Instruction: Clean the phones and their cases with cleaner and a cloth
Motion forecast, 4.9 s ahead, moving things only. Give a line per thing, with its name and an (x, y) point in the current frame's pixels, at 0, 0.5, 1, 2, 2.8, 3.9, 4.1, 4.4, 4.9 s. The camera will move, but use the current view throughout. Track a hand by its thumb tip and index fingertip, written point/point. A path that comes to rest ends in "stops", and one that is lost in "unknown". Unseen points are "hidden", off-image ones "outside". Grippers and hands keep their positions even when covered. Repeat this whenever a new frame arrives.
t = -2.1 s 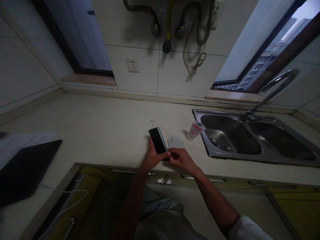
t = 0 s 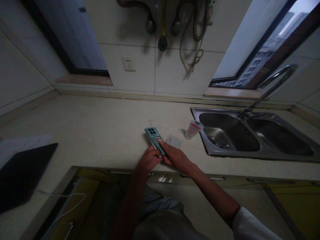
white smartphone with black screen: (155, 145) (158, 149) (139, 138) (130, 142) (130, 142) (127, 146) stops
teal phone case: (156, 141) (159, 138) (168, 134) hidden (155, 141) stops
clear cleaner tube with pink label: (194, 129) (194, 129) (194, 129) (194, 129) (194, 129) (195, 128) (195, 130) (197, 138) (196, 143)
left hand: (163, 154)/(163, 144) (158, 161)/(161, 147) (143, 144)/(134, 136) (136, 145)/(124, 140) (134, 146)/(123, 143) (150, 145)/(141, 137) (173, 145)/(167, 136) (189, 142)/(183, 137) (187, 143)/(183, 139)
right hand: (164, 157)/(159, 145) (170, 149)/(161, 143) (176, 140)/(178, 135) unknown

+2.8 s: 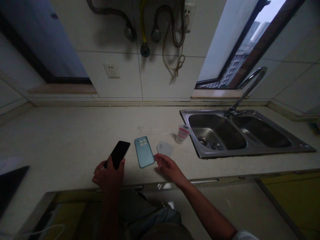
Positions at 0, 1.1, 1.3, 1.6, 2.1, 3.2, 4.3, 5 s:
clear cleaner tube with pink label: (182, 134) (184, 133) (184, 135) (186, 144) (186, 149) (187, 150) (184, 138) (184, 144)
left hand: (122, 159)/(110, 157) (138, 156)/(129, 148) (163, 153)/(157, 144) (178, 149)/(173, 143) (176, 150)/(173, 145) (179, 154)/(175, 148) (164, 156)/(163, 152) (174, 145)/(173, 143)
right hand: (158, 168)/(156, 156) (181, 139)/(186, 129) (181, 138)/(183, 133) (191, 142)/(189, 141) (193, 147)/(190, 144) (194, 147)/(191, 146) (180, 139)/(182, 134) (189, 142)/(188, 142)

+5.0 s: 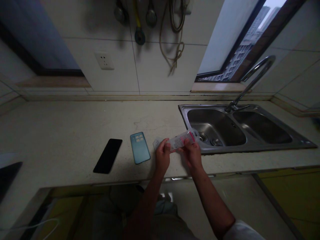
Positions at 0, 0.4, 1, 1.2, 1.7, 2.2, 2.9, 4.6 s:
small grey cleaning cloth: (157, 143) (157, 143) (157, 143) (166, 145) (169, 145) (163, 146) (166, 158) (160, 172)
clear cleaner tube with pink label: (181, 141) (182, 140) (202, 136) (200, 137) (198, 138) (198, 138) (189, 137) (184, 142)
left hand: (170, 142)/(170, 139) (169, 142)/(170, 140) (163, 144)/(157, 136) (161, 143)/(158, 140) (168, 148)/(161, 138) (156, 137)/(158, 138) (161, 144)/(166, 140) (163, 143)/(168, 148)
right hand: (185, 139)/(185, 138) (186, 139)/(186, 138) (212, 134)/(208, 132) (209, 136)/(206, 133) (206, 136)/(203, 132) (205, 137)/(203, 133) (189, 138)/(191, 131) (195, 133)/(190, 132)

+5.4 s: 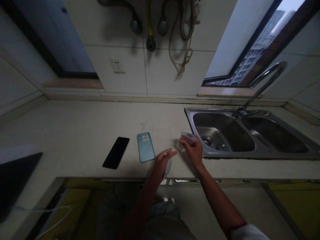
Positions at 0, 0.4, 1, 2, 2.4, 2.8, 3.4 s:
white smartphone with black screen: (116, 153) (116, 153) (116, 153) (122, 153) (151, 158) (159, 163) (159, 160)
small grey cleaning cloth: (167, 166) (158, 160) (165, 174) (173, 151) (175, 141) (154, 143) (158, 141)
left hand: (172, 149)/(173, 149) (155, 144)/(158, 141) (166, 151)/(171, 146) (131, 148)/(123, 144) (147, 149)/(153, 146) (146, 144)/(160, 141) (147, 145)/(159, 140)
right hand: (181, 139)/(187, 135) (183, 140)/(190, 132) (164, 162)/(161, 164) (178, 142)/(176, 145) (179, 138)/(176, 138) (153, 156)/(145, 149) (159, 153)/(151, 144)

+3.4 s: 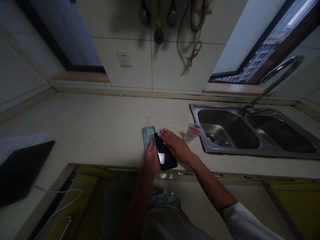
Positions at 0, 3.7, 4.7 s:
white smartphone with black screen: (165, 152) (162, 163) (163, 165)
small grey cleaning cloth: (164, 135) (163, 142) (156, 143)
left hand: (153, 138)/(164, 134) (157, 145)/(161, 146) (158, 144)/(164, 144)
right hand: (164, 145)/(156, 137) (165, 149)/(162, 147) (163, 147)/(157, 145)

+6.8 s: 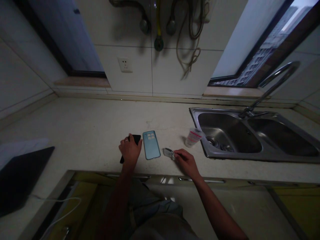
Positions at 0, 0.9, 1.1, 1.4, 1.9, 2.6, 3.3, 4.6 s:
teal phone case: (151, 145) (156, 150) (159, 155) (166, 157) (158, 157) (162, 161) (157, 160) (163, 170)
small grey cleaning cloth: (169, 153) (171, 145) (164, 140) (160, 139) (156, 155) (165, 145) (157, 170) (155, 142)
left hand: (140, 140)/(130, 134) (150, 148)/(150, 144) (153, 153)/(156, 149) (154, 147)/(161, 145) (146, 140)/(159, 141) (151, 141)/(163, 145) (144, 144)/(159, 145) (149, 142)/(164, 138)
right hand: (175, 155)/(173, 153) (177, 146)/(174, 142) (171, 142)/(167, 137) (164, 145)/(160, 142) (159, 164)/(153, 165) (168, 148)/(164, 146) (159, 178)/(157, 180) (158, 152)/(151, 151)

